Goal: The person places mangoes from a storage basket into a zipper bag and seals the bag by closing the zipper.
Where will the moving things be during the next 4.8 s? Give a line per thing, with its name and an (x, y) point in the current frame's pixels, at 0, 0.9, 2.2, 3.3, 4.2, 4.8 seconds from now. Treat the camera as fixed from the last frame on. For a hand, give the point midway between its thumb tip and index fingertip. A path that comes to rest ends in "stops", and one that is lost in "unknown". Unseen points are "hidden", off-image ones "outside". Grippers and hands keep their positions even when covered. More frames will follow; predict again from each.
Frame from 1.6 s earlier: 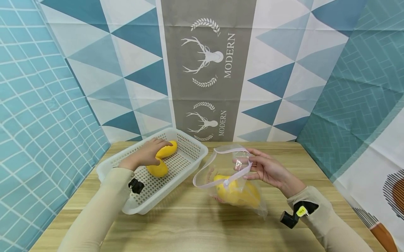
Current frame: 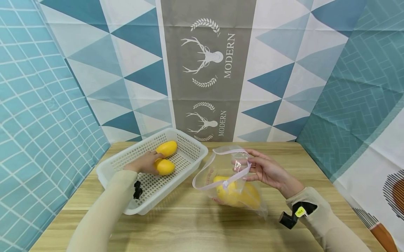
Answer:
yellow mango: (164, 167) (165, 166) (166, 150) (189, 159) (208, 166) (217, 169)
left hand: (157, 167) (158, 167) (160, 152) (184, 161) (202, 169) (213, 170)

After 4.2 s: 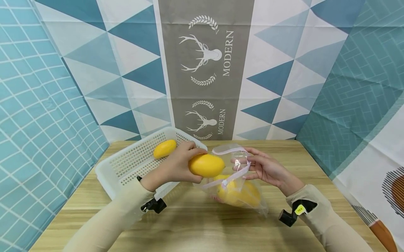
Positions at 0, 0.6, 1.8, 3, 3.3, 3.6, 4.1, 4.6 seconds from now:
yellow mango: (206, 165) (216, 168) (226, 169) stops
left hand: (201, 169) (212, 170) (211, 171) (189, 148) (182, 141) (177, 138) (170, 139) (163, 143)

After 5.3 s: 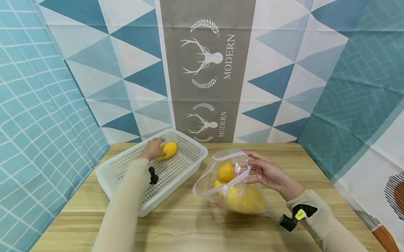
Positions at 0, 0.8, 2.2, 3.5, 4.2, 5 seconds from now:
yellow mango: (167, 150) (168, 149) (168, 146) (178, 138) (188, 140) (200, 148)
left hand: (160, 148) (161, 151) (161, 148) (171, 141) (180, 142) (190, 150)

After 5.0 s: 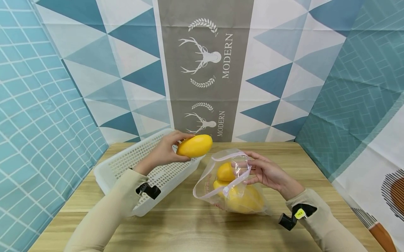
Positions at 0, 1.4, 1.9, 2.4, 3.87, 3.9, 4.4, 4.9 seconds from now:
yellow mango: (194, 146) (211, 177) (216, 181) (218, 183) (218, 186) stops
left hand: (189, 149) (204, 179) (213, 186) (212, 186) (210, 185) (209, 185) (203, 180) (202, 185)

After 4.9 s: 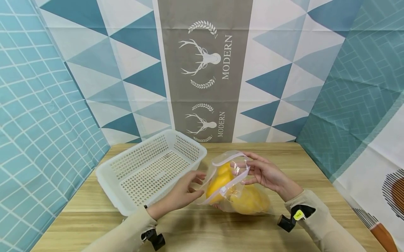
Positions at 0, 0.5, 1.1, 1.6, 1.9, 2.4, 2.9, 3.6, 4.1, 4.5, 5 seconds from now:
yellow mango: (218, 188) (218, 188) (222, 187) (223, 175) stops
clear zipper bag with pink trim: (233, 186) (233, 186) (232, 184) (228, 184) (225, 184) stops
left hand: (202, 184) (202, 182) (198, 169) (195, 155) (195, 148) (195, 141) (198, 143) (197, 147) stops

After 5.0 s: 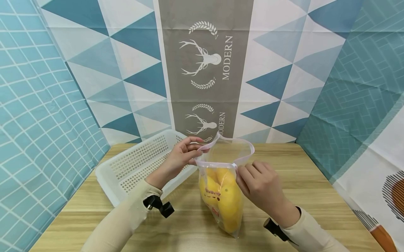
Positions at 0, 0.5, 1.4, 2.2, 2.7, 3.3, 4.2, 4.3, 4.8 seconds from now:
yellow mango: (225, 177) (225, 177) (225, 178) (224, 178) (223, 176) (221, 173) (211, 178) stops
left hand: (200, 149) (200, 143) (209, 135) (209, 139) (202, 143) (192, 150) (174, 157) (172, 157) (169, 158)
right hand: (237, 172) (237, 174) (236, 177) (240, 177) (252, 172) (263, 164) (266, 160) stops

